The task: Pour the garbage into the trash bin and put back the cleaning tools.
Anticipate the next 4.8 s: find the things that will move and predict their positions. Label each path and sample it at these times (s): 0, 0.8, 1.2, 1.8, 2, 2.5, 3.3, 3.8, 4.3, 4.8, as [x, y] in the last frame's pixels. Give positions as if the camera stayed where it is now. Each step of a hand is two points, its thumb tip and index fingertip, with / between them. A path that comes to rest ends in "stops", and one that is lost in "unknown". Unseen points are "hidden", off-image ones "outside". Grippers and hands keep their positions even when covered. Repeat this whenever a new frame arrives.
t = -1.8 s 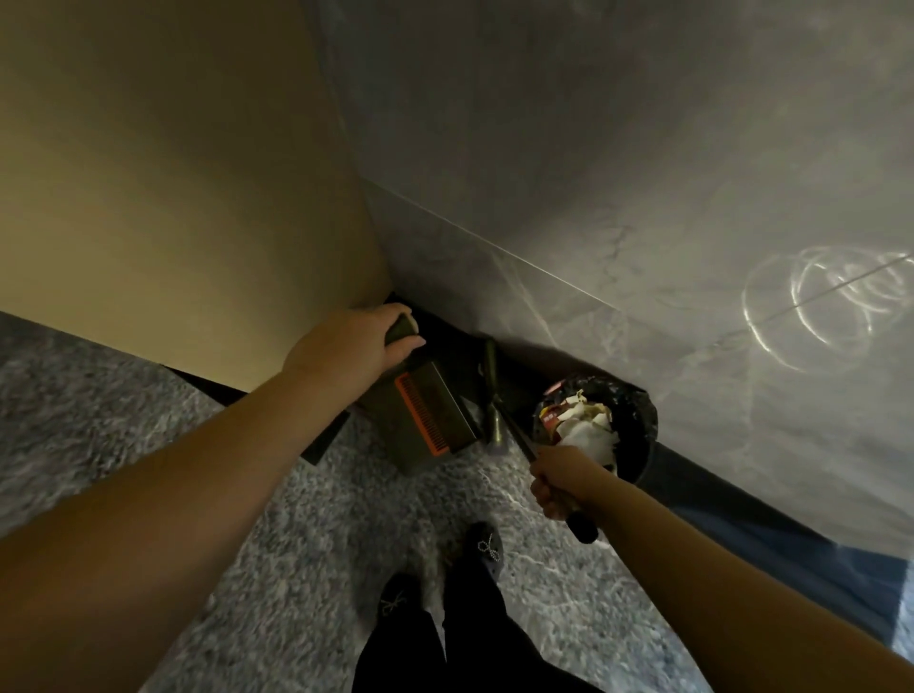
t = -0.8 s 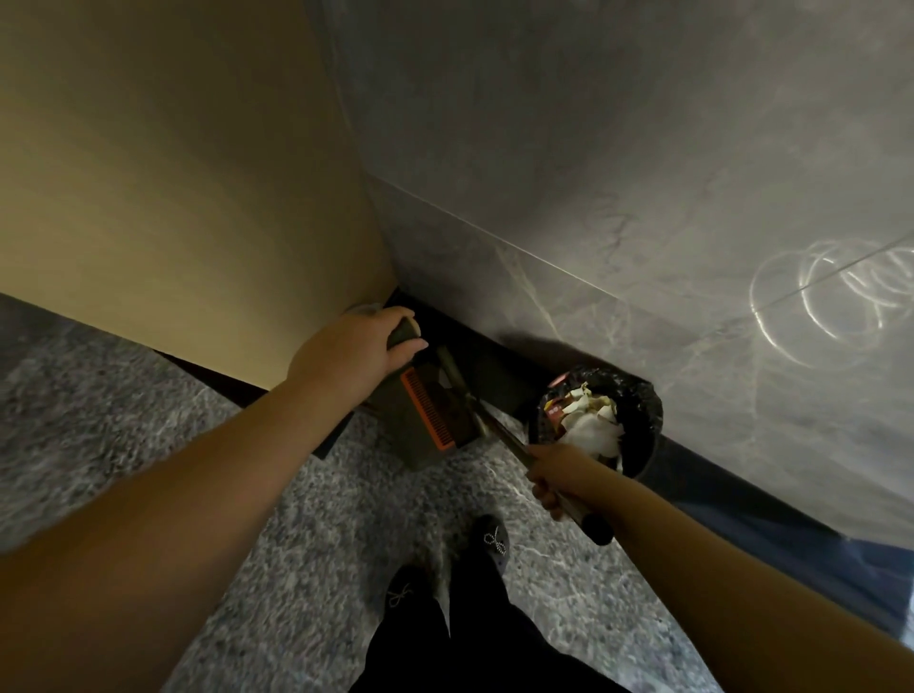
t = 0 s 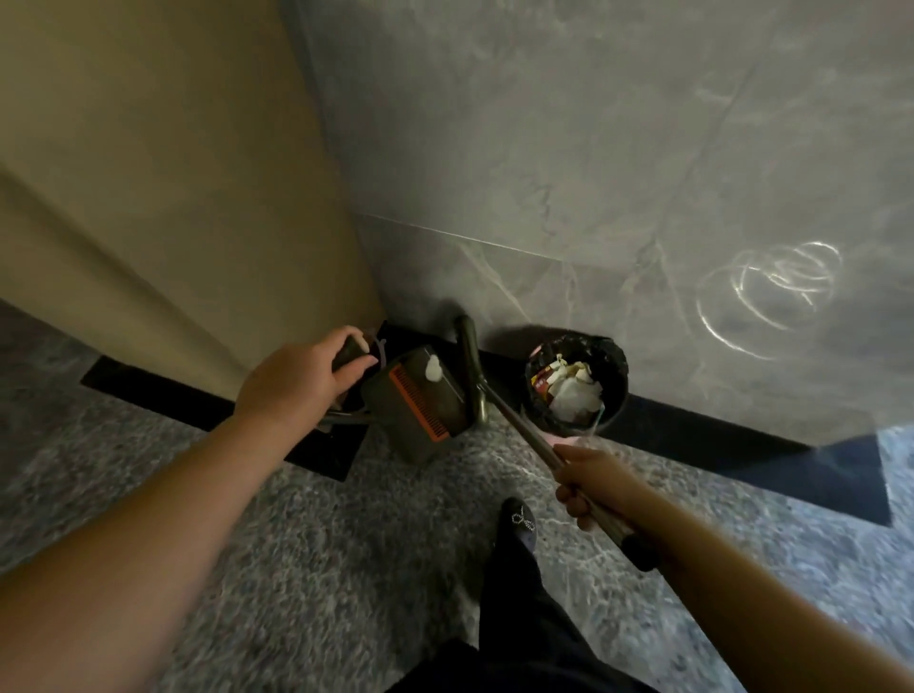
green dustpan with orange comb: [417, 406] [639, 557] [814, 565] [844, 522] [840, 553] outside outside outside outside hidden
long-handled broom: [481, 384] [727, 504] [865, 549] [885, 525] [894, 538] [698, 622] [384, 674] outside outside hidden
small rounded white scrap: [433, 369] [688, 510] [870, 535] hidden hidden hidden hidden hidden hidden hidden
left hand: [372, 354]/[361, 342] [615, 393]/[581, 340] outside/[879, 341] outside outside [591, 622]/[514, 559] outside outside unknown
right hand: [560, 477]/[539, 461] [841, 692]/[810, 630] outside outside outside outside outside outside outside outside

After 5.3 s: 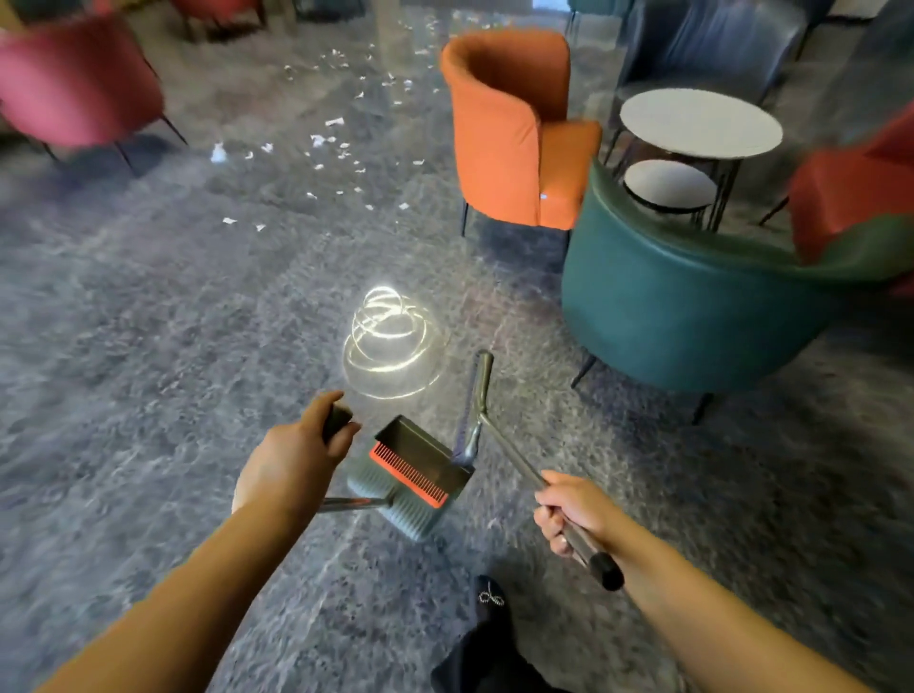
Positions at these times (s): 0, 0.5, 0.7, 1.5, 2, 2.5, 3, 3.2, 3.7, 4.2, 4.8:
green dustpan with orange comb: [408, 477] [317, 297] [286, 256] [276, 123] [228, 88] [181, 81] [151, 87] [148, 88] [146, 74] [127, 66] [130, 68]
long-handled broom: [483, 414] [380, 273] [347, 234] [324, 122] [280, 94] [220, 91] [191, 109] [192, 114] [225, 100] [174, 93] [176, 105]
left hand: [352, 420]/[337, 388] [254, 261]/[237, 249] [230, 221]/[217, 213] [233, 100]/[224, 98] [192, 71]/[183, 71] [147, 69]/[138, 70] [127, 83]/[116, 83] [123, 83]/[114, 86] [115, 73]/[108, 74] [97, 63]/[89, 62] [107, 64]/[99, 65]
right hand: [538, 502]/[536, 481] [428, 315]/[431, 306] [391, 266]/[399, 262] [353, 141]/[356, 148] [303, 107]/[309, 113] [252, 95]/[254, 102] [223, 103]/[226, 113] [225, 108]/[228, 117] [241, 97]/[250, 105] [206, 88]/[211, 96] [210, 96]/[213, 105]

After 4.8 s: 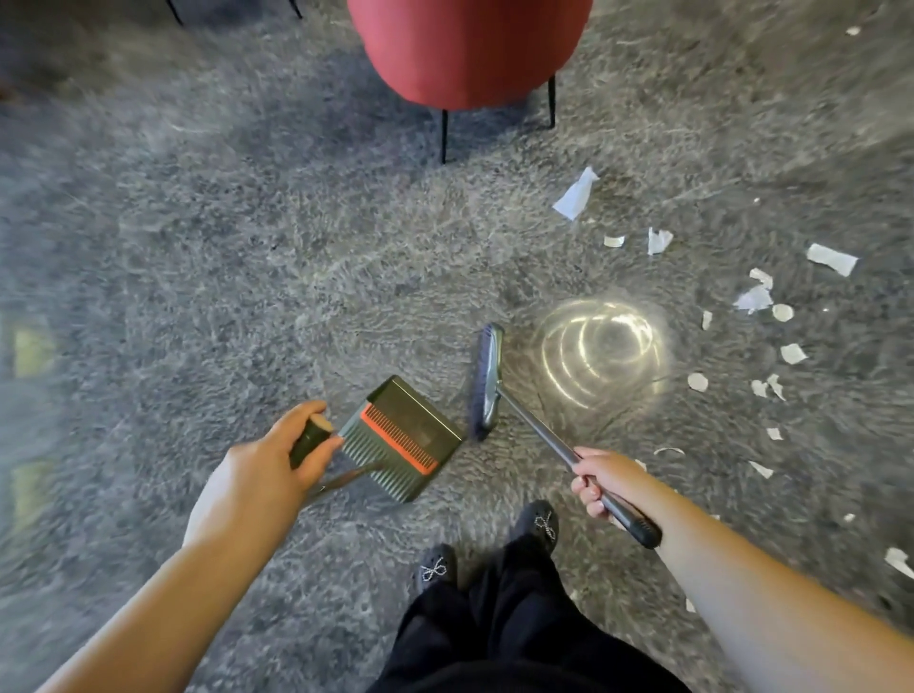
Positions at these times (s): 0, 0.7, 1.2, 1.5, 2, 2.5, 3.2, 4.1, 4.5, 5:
green dustpan with orange comb: [400, 439] [638, 385] [628, 265] [599, 175] [614, 72] [614, 42] [676, 48] outside outside outside
long-handled broom: [496, 386] [772, 430] [719, 285] [686, 175] [651, 50] [637, 58] [728, 169] outside outside outside
large bluish-white paper piece: [576, 196] [576, 196] [576, 196] [576, 196] [572, 187] hidden hidden [809, 409] stops
left hand: [332, 439]/[322, 402] [549, 343]/[538, 299] [563, 211]/[556, 178] [559, 132]/[555, 108] [595, 38]/[585, 19] [585, 17]/outside [677, 15]/[681, 9] [895, 57]/[907, 37] outside outside
right hand: [577, 473]/[573, 445] [818, 550]/[806, 529] [757, 396]/[750, 379] [710, 275]/[703, 254] [693, 129]/[691, 116] [679, 111]/[673, 106] [723, 234]/[718, 238] [905, 331]/[903, 319] outside outside/[908, 225]

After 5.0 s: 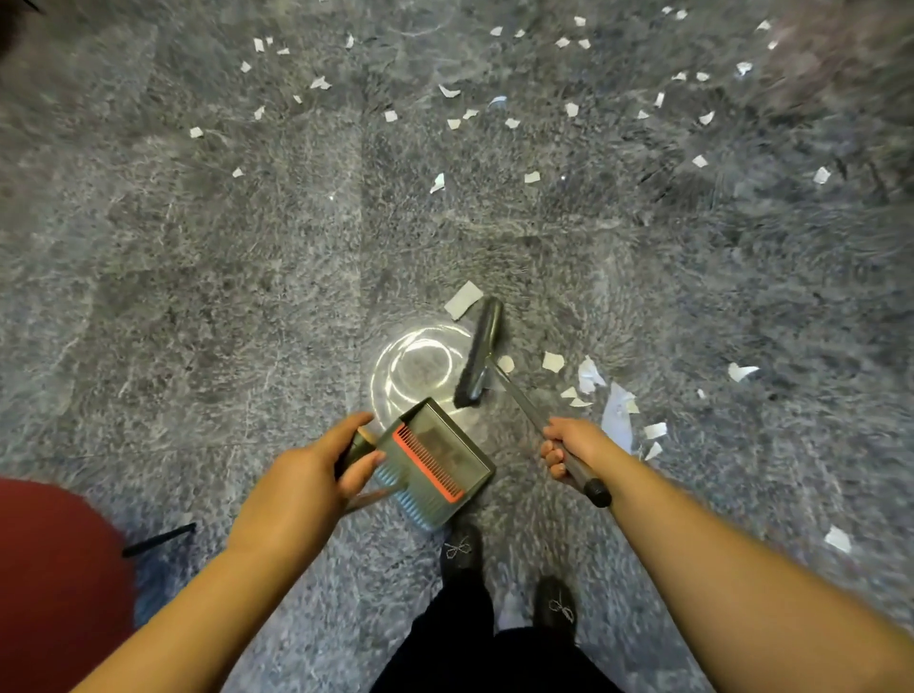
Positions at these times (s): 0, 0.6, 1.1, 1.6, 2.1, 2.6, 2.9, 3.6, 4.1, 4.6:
green dustpan with orange comb: [431, 463] [486, 423] [444, 384] [421, 329] [453, 353] [506, 415] [578, 430] [779, 525] [808, 534] [802, 543]
long-handled broom: [487, 356] [623, 399] [497, 302] [436, 261] [497, 308] [597, 395] [663, 430] [877, 450] [866, 476] [747, 489]
large bluish-white paper piece: [617, 417] [626, 435] [636, 416] [636, 416] [636, 416] [636, 416] [677, 439] [841, 502] [820, 489] [721, 507]
rectangular white paper piece: [463, 300] [463, 300] [463, 300] [464, 292] [514, 314] [610, 388] [661, 404] [905, 482] [872, 473] [768, 493]
left hand: [375, 455]/[372, 411] [436, 385]/[430, 345] [380, 373]/[373, 335] [370, 354]/[356, 311] [393, 357]/[383, 318] [458, 401]/[459, 358] [522, 408]/[524, 363] [738, 462]/[733, 416] [783, 470]/[765, 420] [792, 464]/[768, 413]
right hand: [548, 437]/[541, 425] [675, 487]/[676, 481] [561, 391]/[556, 381] [496, 306]/[494, 305] [572, 388]/[561, 381] [651, 509]/[641, 486] [709, 555]/[697, 527] outside/[910, 614] [885, 592]/[876, 576] [825, 643]/[803, 616]

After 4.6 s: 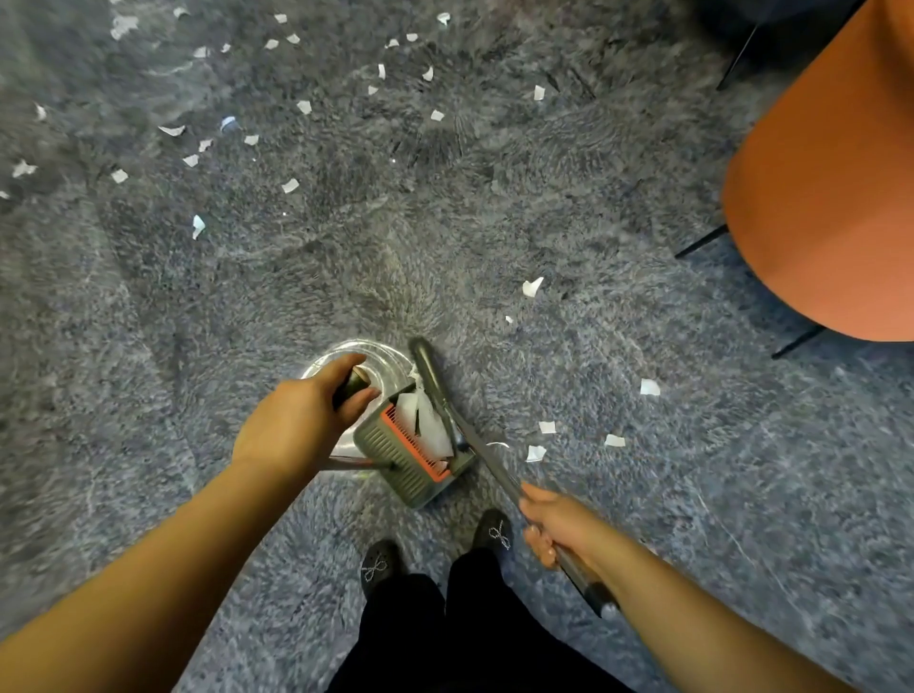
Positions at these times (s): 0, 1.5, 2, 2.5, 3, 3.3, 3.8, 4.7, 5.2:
green dustpan with orange comb: [414, 447] [328, 456] [358, 477] [494, 489] [698, 481] [744, 474] [730, 467] [810, 384] [839, 345]
long-handled broom: [447, 406] [375, 406] [443, 417] [602, 435] [767, 438] [783, 442] [688, 430] [845, 364] [794, 332]
left hand: [372, 388]/[359, 351] [304, 388]/[293, 353] [324, 420]/[332, 387] [508, 424]/[512, 386] [716, 412]/[707, 373] [745, 405]/[739, 368] [735, 402]/[726, 363] [820, 322]/[798, 287] [826, 290]/[803, 259]
right hand: [521, 504]/[522, 486] [454, 488]/[452, 467] [504, 545]/[502, 516] [637, 570]/[622, 544] [824, 576]/[801, 550] [829, 563]/[813, 541] [749, 561]/[728, 533] [900, 471]/[876, 451] [852, 419]/[824, 409]

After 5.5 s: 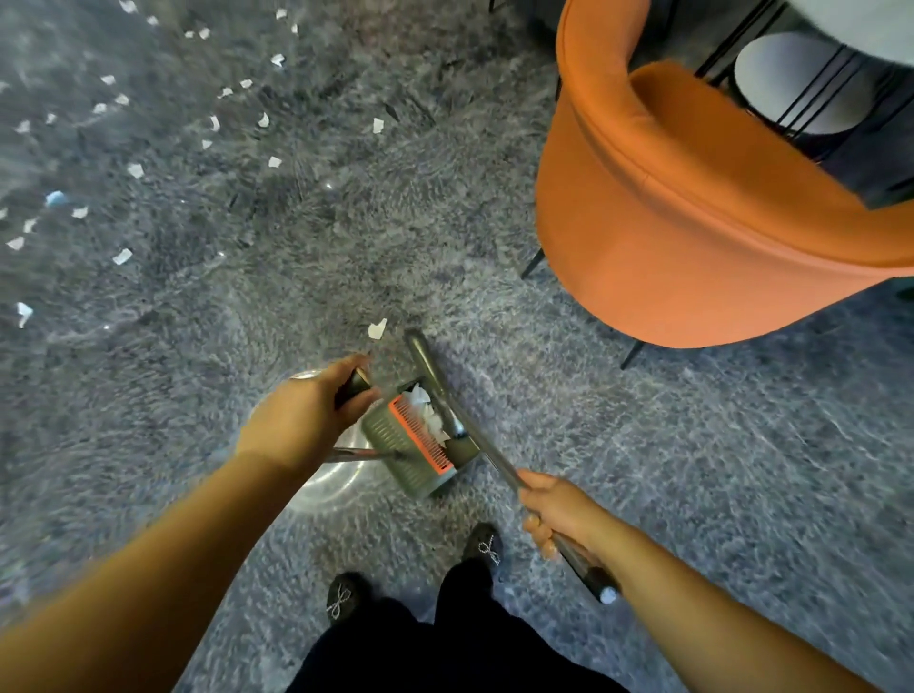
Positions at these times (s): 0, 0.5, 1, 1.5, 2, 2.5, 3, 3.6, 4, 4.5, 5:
green dustpan with orange comb: [420, 437] [284, 422] [222, 360] [204, 309] [192, 306] [168, 348] [144, 397] [133, 409] [124, 435] outside outside
long-handled broom: [443, 393] [377, 328] [347, 268] [306, 263] [246, 305] [252, 291] [223, 342] [197, 338] [200, 326] [134, 359] [113, 273]
left hand: [374, 389]/[366, 352] [177, 390]/[168, 357] [145, 311]/[132, 294] [139, 272]/[126, 258] [138, 267]/[123, 253] [111, 323]/[97, 300] [83, 357]/[66, 334] [76, 354]/[62, 337] [49, 399]/[36, 387] outside outside
right hand: [521, 492]/[515, 469] [454, 412]/[456, 394] [418, 316]/[422, 307] [372, 293]/[365, 293] [337, 323]/[341, 321] [338, 321]/[344, 314] [299, 369]/[306, 359] [286, 365]/[294, 354] [293, 353]/[302, 340] [249, 369]/[257, 354] [229, 298]/[241, 286]

